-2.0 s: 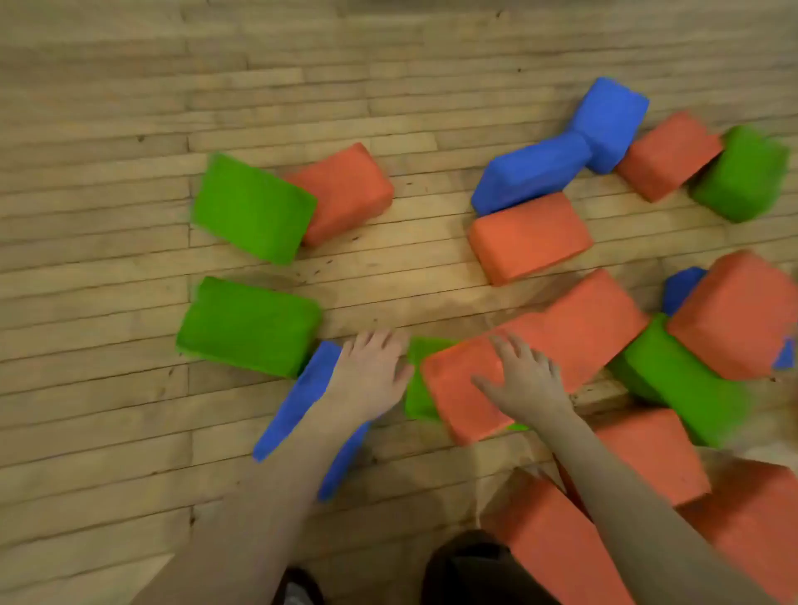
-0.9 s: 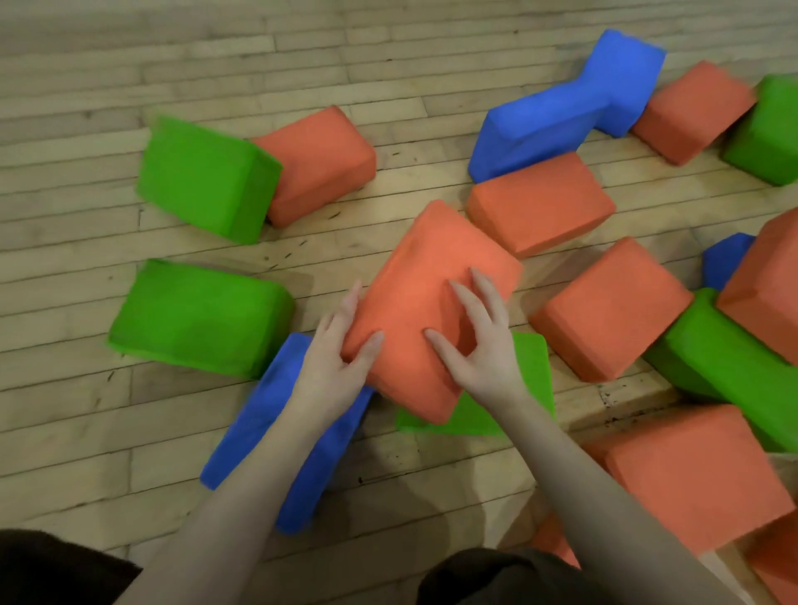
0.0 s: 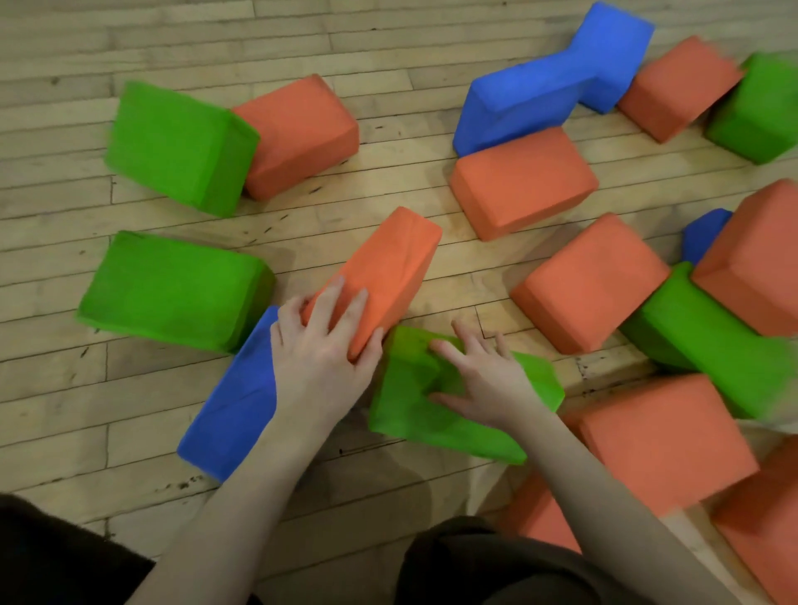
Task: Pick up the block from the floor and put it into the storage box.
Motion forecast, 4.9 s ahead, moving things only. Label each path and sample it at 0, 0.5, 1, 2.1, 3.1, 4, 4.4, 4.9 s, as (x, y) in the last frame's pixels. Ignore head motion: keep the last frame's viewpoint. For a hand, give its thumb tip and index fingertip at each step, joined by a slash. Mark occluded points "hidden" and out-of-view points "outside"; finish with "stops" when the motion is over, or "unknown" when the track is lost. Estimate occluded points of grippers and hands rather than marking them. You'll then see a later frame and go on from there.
orange foam block: (374, 281) (338, 241) hidden hidden outside outside stops
green foam block: (461, 397) (464, 319) hidden hidden outside outside stops
left hand: (374, 327)/(358, 293) (333, 269)/(310, 233) unknown
right hand: (430, 396)/(428, 339) (439, 305)/(438, 236) unknown

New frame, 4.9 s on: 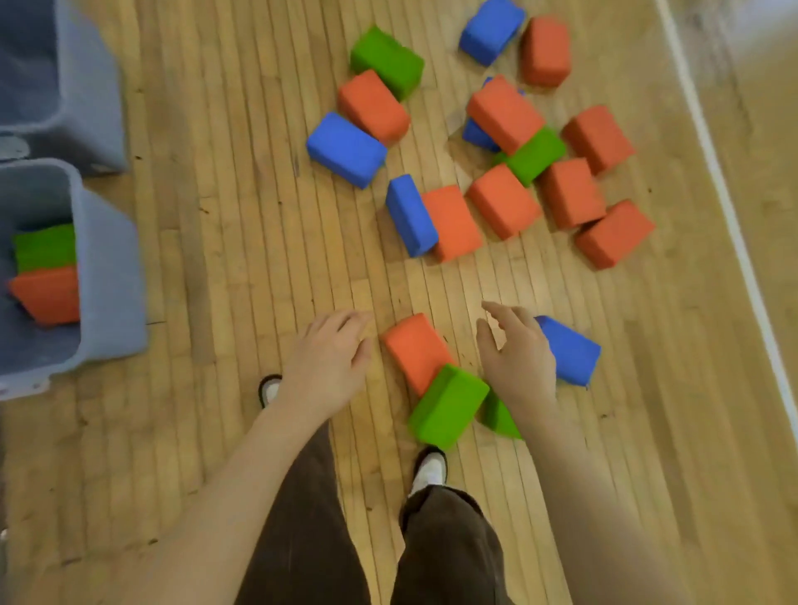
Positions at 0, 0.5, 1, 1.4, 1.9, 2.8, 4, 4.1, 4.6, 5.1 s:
green foam block: (448, 405) (448, 405) (454, 408) (445, 397) (365, 362) (383, 349) (100, 437) (57, 430) outside (29, 353)
orange foam block: (418, 352) (418, 352) (418, 352) (418, 352) (424, 353) (424, 340) (140, 339) (110, 336) (59, 274) (26, 309)
left hand: (367, 340)/(371, 313) (444, 417)/(440, 398) (444, 412)/(441, 385) (440, 412)/(437, 386) (376, 384)/(362, 367) (399, 391)/(387, 368) outside outside outside outside
right hand: (482, 318)/(484, 298) (494, 408)/(494, 392) (460, 405)/(479, 387) (451, 400)/(470, 383) (414, 370)/(425, 351) (416, 386)/(429, 359) outside outside outside outside

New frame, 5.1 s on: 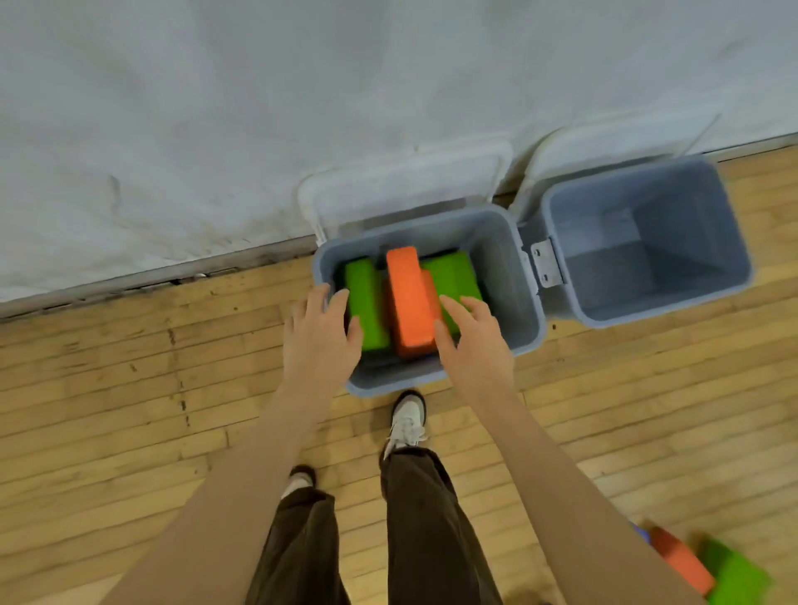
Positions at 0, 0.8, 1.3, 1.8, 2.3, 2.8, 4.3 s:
blue foam block: outside outside outside outside outside outside (445, 365)
orange foam block: outside outside outside outside outside outside (499, 449)
left hand: (352, 321)/(340, 295) outside outside outside outside outside (430, 509)/(430, 471)
right hand: (440, 322)/(445, 294) outside outside outside outside outside (469, 528)/(504, 513)

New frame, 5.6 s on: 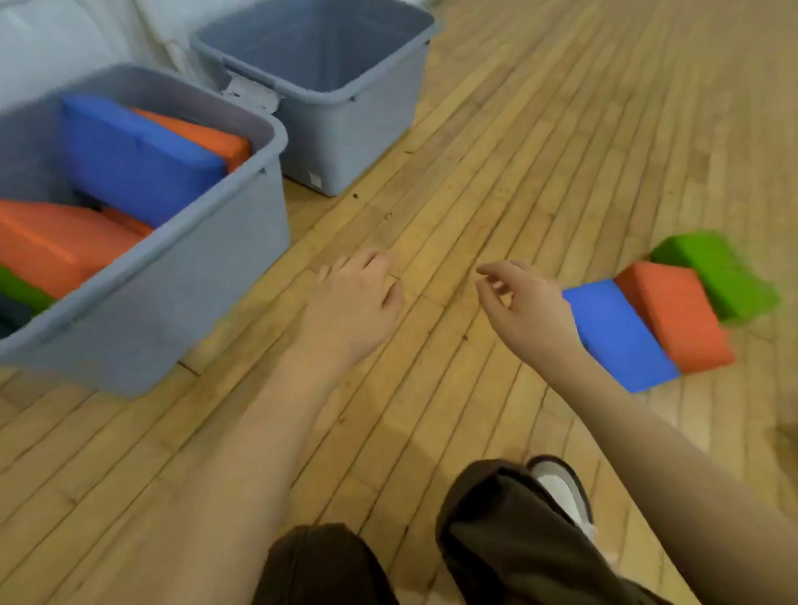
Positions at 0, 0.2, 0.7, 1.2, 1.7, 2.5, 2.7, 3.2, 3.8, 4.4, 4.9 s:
blue foam block: (617, 334) (617, 334) (617, 334) (621, 317) (614, 307) (570, 309) (568, 313) (508, 189) (49, 31) outside (202, 174)
orange foam block: (677, 314) (677, 314) (677, 314) (677, 314) (681, 312) (613, 305) (612, 299) (556, 175) outside (97, 117) (209, 137)
left hand: (398, 278)/(396, 249) (515, 283)/(511, 255) (571, 325)/(555, 303) (607, 294)/(613, 271) (642, 305)/(624, 270) (594, 311)/(574, 281) (595, 334)/(572, 284) (523, 204)/(497, 168) (118, 65)/(27, 24) (53, 152)/(24, 159) (406, 153)/(400, 143)
right hand: (481, 277)/(475, 266) (570, 294)/(566, 284) (583, 345)/(602, 311) (627, 310)/(632, 292) (654, 319)/(669, 305) (650, 313)/(645, 293) (610, 335)/(636, 298) (559, 201)/(567, 160) (176, 27)/outside (152, 148)/(142, 136) (450, 149)/(443, 144)

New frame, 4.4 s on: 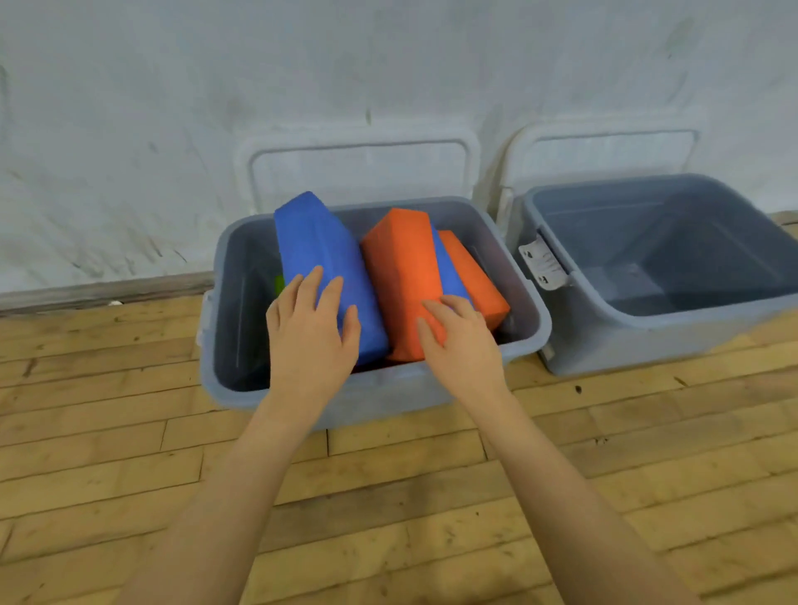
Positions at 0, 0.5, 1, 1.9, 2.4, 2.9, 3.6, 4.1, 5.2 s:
blue foam block: (327, 277) (325, 301) stops
orange foam block: (403, 281) (403, 331) stops
left hand: (352, 311)/(337, 293) (682, 475)/(681, 448) outside unknown
right hand: (421, 322)/(423, 303) (762, 524)/(753, 498) outside unknown

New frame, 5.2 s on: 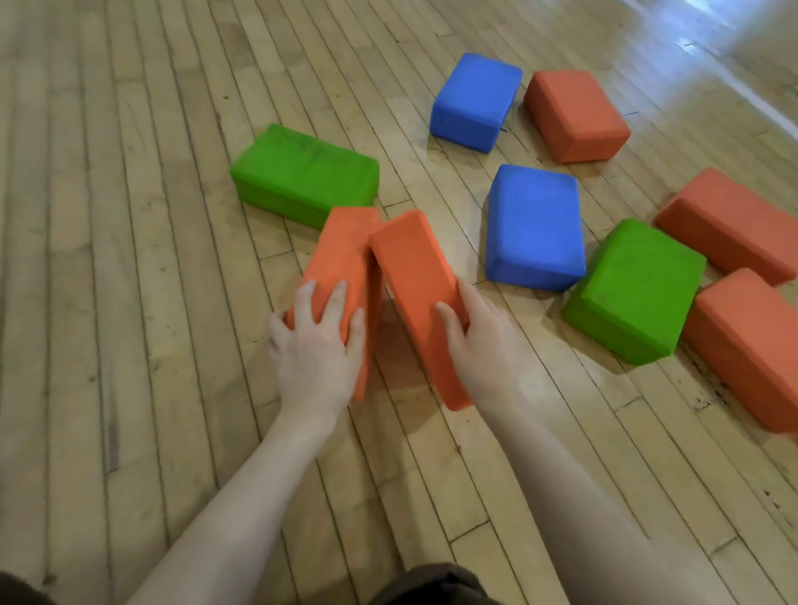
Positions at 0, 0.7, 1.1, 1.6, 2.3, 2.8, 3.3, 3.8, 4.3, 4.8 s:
orange foam block: (339, 289) (297, 285) outside hidden hidden hidden hidden hidden hidden hidden
orange foam block: (426, 303) (389, 272) outside hidden hidden hidden hidden hidden hidden hidden
green foam block: (305, 175) (305, 175) (305, 175) (305, 175) (305, 175) (305, 175) (305, 175) (305, 175) (301, 198) (315, 160)
left hand: (356, 309)/(339, 286) (318, 320)/(294, 273) outside unknown
right hand: (443, 300)/(455, 275) (375, 319)/(390, 269) outside unknown

